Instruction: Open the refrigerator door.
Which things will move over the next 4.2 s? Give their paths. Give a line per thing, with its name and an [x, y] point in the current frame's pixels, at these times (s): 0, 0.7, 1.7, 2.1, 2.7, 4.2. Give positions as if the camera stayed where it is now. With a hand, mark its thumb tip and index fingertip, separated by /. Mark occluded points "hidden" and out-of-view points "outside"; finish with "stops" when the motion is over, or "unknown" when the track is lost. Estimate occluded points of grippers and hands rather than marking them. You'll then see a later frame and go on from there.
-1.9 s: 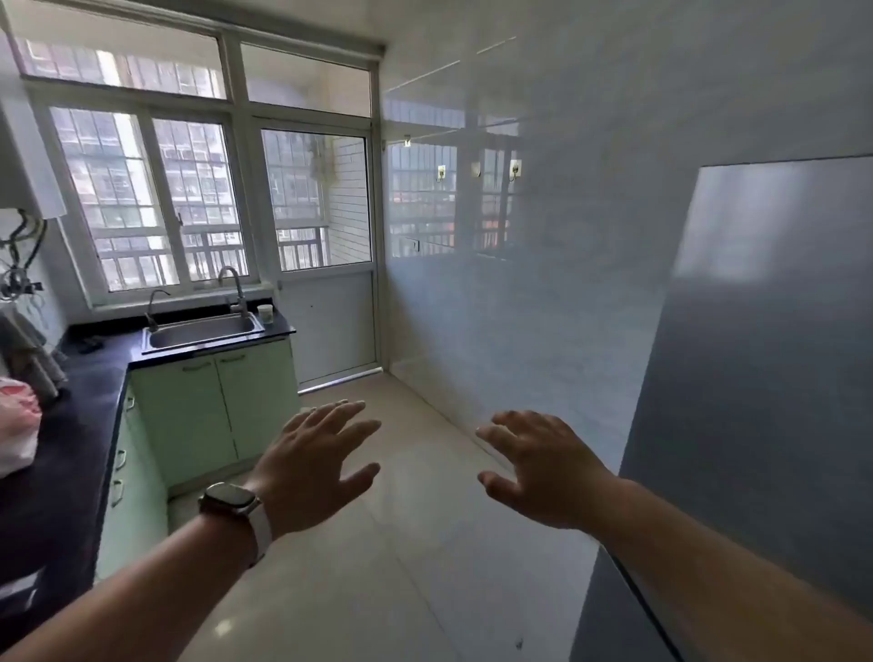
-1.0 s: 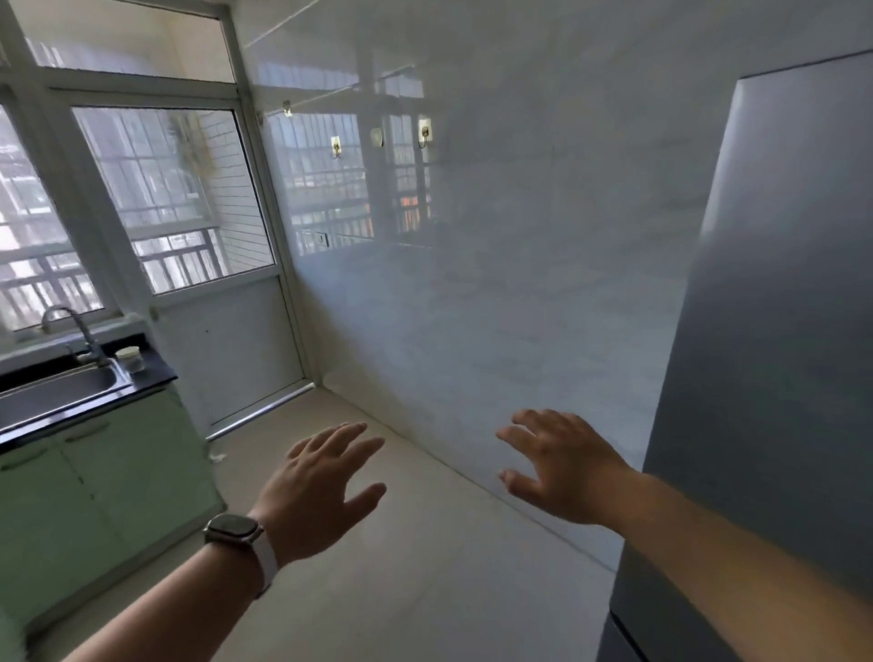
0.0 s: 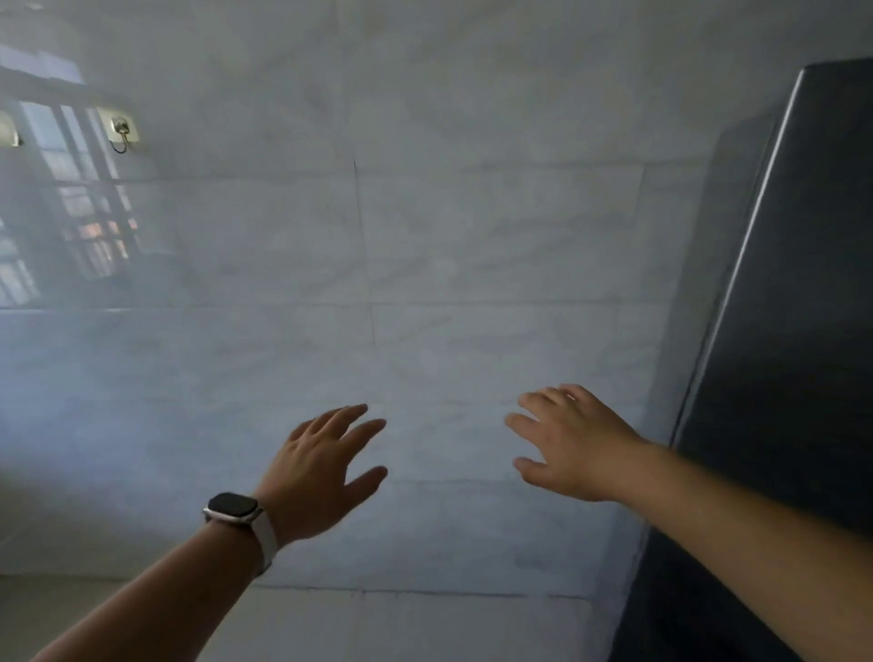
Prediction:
gray upper refrigerator door: [798, 382] [798, 382] [680, 343] [664, 351] [653, 356] outside
left hand: [384, 469]/[380, 422] [514, 394]/[527, 357] [760, 161]/[790, 84] [773, 157]/[810, 92] [775, 162]/[807, 94] unknown
right hand: [512, 457]/[505, 416] [627, 433]/[652, 416] [695, 320]/[728, 310] [707, 306]/[747, 293] [707, 301]/[757, 287] unknown

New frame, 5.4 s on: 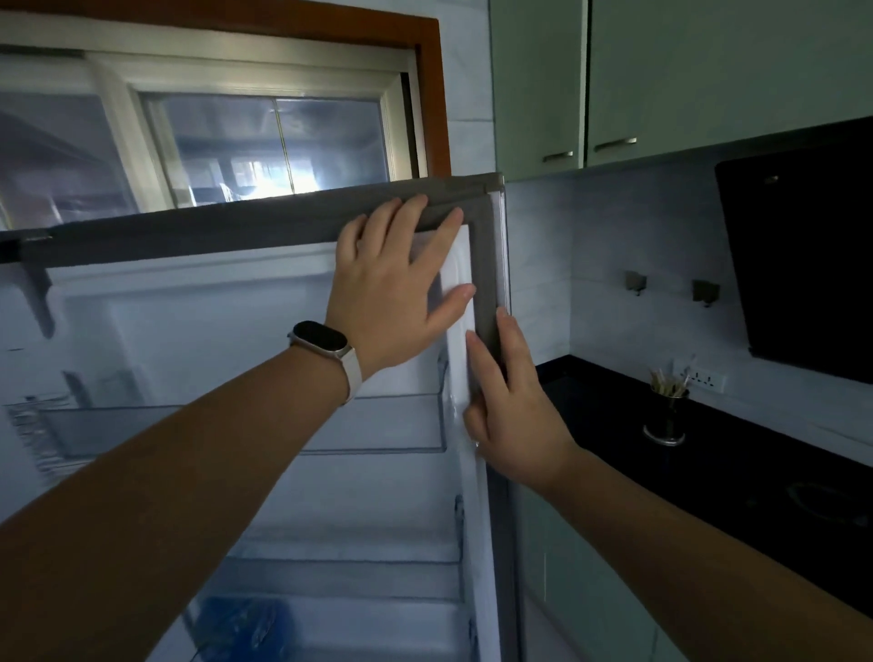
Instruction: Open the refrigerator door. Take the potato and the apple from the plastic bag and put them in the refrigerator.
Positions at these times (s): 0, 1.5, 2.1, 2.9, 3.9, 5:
gray upper refrigerator door: [327, 485] [356, 363] [351, 365] [319, 365] [319, 365] hidden
left hand: [464, 276]/[444, 212] [427, 256]/[411, 227] [421, 256]/[407, 227] [458, 370]/[460, 346] [702, 588]/[700, 537] unknown
right hand: [477, 388]/[475, 330] [434, 318]/[438, 285] [434, 315]/[432, 289] [483, 388]/[488, 369] [776, 617]/[797, 565] unknown

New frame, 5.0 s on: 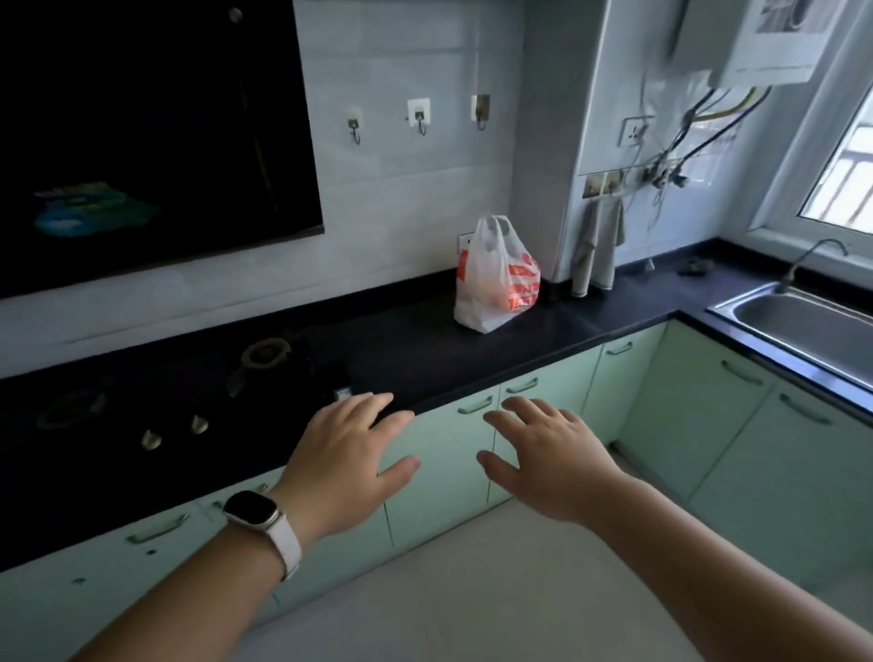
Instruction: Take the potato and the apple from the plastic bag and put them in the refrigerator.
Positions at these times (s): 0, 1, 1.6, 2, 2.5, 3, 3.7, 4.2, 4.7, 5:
white plastic bag with red print: [495, 284] [495, 284] [495, 284] [495, 284] [495, 284] [494, 303] [495, 312] [492, 319] [497, 310] [499, 306]
left hand: [416, 456]/[406, 415] [513, 312]/[514, 303] [571, 274]/[558, 268] [552, 274]/[540, 268] [534, 262]/[532, 251] [510, 262]/[500, 255] [500, 273]/[487, 282] [494, 307]/[488, 313] [504, 290]/[496, 292] [515, 287]/[507, 292]
right hand: [478, 452]/[484, 410] [564, 313]/[572, 297] [605, 269]/[599, 262] [580, 268]/[572, 262] [548, 251]/[540, 251] [512, 249]/[503, 244] [530, 261]/[515, 249] [537, 282]/[528, 278] [541, 278]/[535, 281] [532, 270]/[523, 269]

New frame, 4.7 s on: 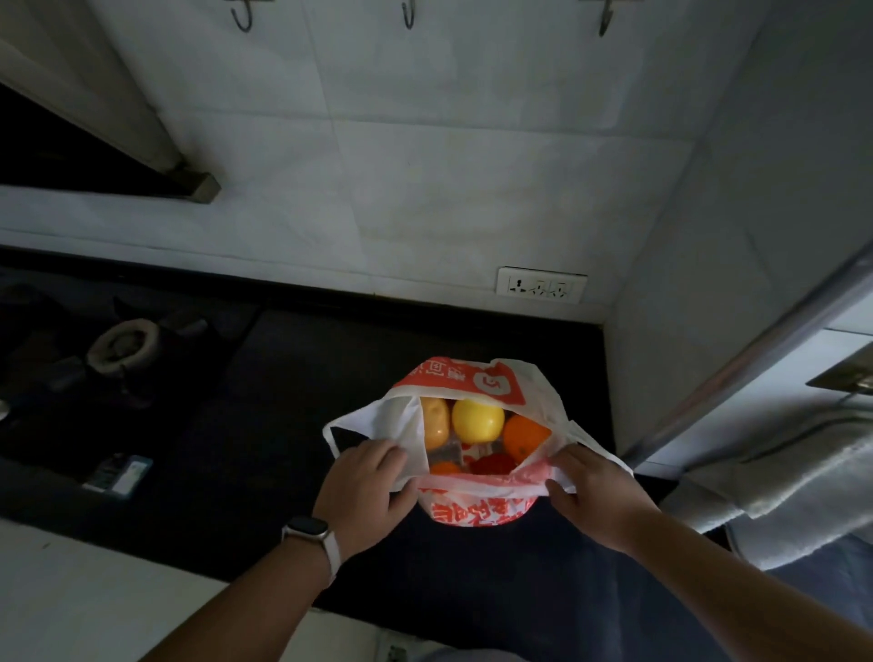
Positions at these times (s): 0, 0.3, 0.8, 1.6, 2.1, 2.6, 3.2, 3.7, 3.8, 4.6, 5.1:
tan potato: [432, 423] [432, 423] [432, 423] [432, 423] [432, 423] [425, 398] [427, 405] [428, 404] [427, 406] [380, 403] [283, 414]
yellow apple: [477, 419] [477, 419] [477, 419] [477, 419] [477, 419] [477, 419] [469, 415] [467, 419] [467, 417] [458, 415] [387, 428]
left hand: [416, 480]/[405, 470] [449, 484]/[444, 472] [414, 458]/[404, 472] [426, 486]/[431, 443] [427, 446]/[416, 376] [436, 429]/[422, 387] [445, 410]/[440, 370] [454, 424]/[439, 381] [453, 427]/[441, 379] [413, 432]/[393, 368] [336, 438]/[318, 371]
right hand: [549, 481]/[545, 466] [522, 466]/[518, 439] [524, 437]/[538, 391] [526, 456]/[528, 419] [517, 415]/[522, 395] [511, 415]/[517, 385] [466, 442]/[457, 392] [469, 452]/[454, 383] [469, 449]/[457, 381] [435, 440]/[466, 382] [360, 445]/[408, 393]

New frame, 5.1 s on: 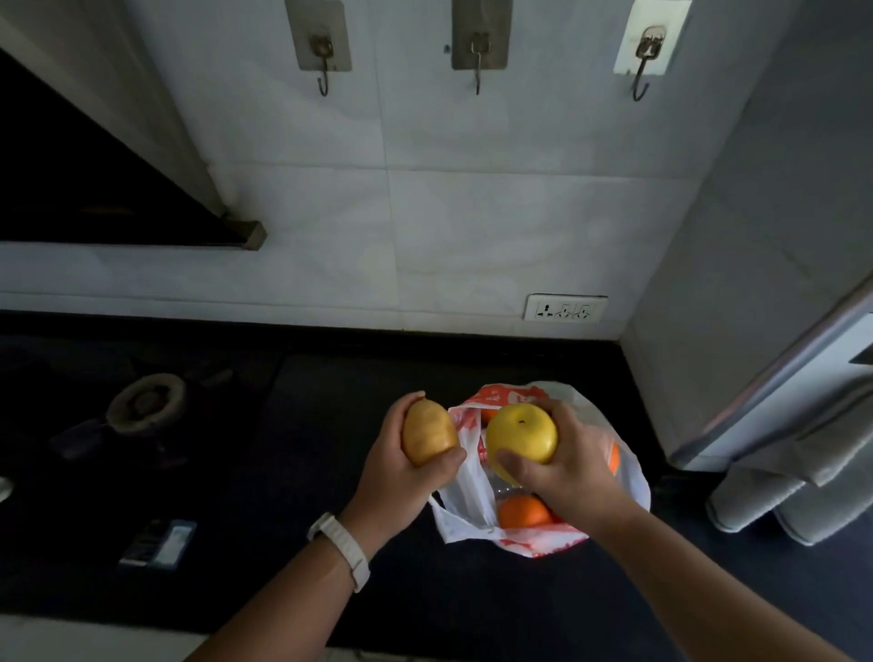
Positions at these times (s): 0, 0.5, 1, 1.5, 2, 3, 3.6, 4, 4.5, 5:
tan potato: [428, 433] [386, 461] [297, 628] outside hidden hidden hidden hidden hidden hidden
yellow apple: [521, 437] [503, 453] [411, 535] outside hidden hidden hidden hidden hidden hidden
left hand: [463, 455]/[430, 394] [426, 473]/[379, 415] [358, 619]/[273, 561] outside unknown
right hand: [492, 457]/[521, 405] [473, 475]/[497, 424] [389, 565]/[396, 490] outside unknown

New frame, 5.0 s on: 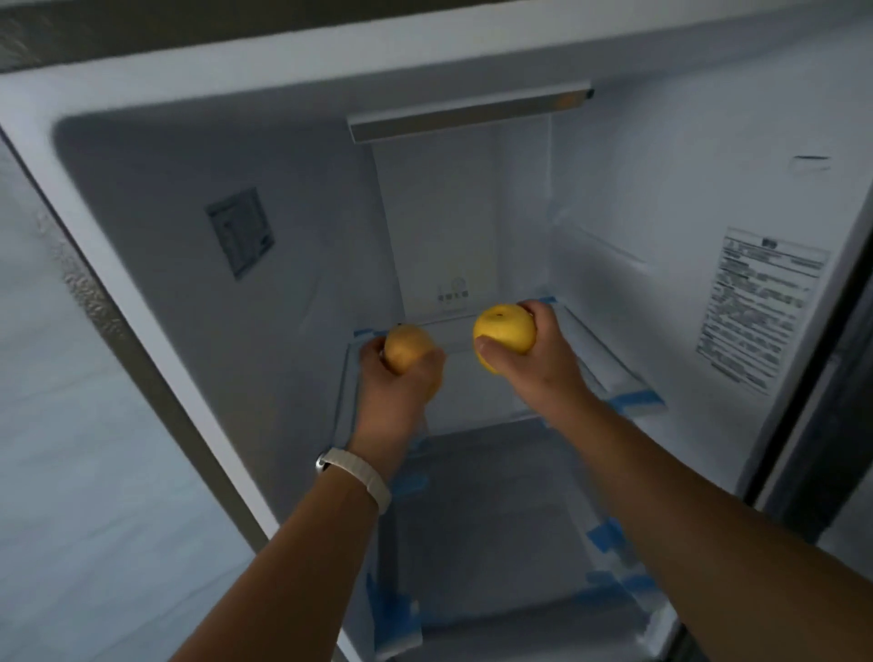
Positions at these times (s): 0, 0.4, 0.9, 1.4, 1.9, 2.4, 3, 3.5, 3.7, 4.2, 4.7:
tan potato: [411, 354] [392, 318] [388, 322] [379, 337] [381, 343] [380, 343] [383, 338] [381, 349] [381, 349] [381, 349] hidden
yellow apple: [503, 336] [473, 313] [449, 308] [428, 318] [416, 326] [417, 327] [423, 325] [424, 329] [424, 329] [424, 329] hidden
left hand: [434, 349]/[396, 332] [416, 309]/[374, 310] [412, 325]/[380, 320] [399, 344]/[368, 333] [401, 348]/[368, 334] [397, 347]/[366, 331] [395, 341]/[400, 348] [410, 409]/[376, 384] [408, 445]/[379, 405] outside unknown
right hand: [476, 340]/[509, 308] [453, 314]/[482, 287] [428, 316]/[454, 293] [411, 336]/[428, 299] [400, 339]/[425, 298] [406, 347]/[422, 299] [430, 339]/[438, 318] [438, 387]/[440, 358] [434, 416]/[439, 386] outside/[324, 640] unknown

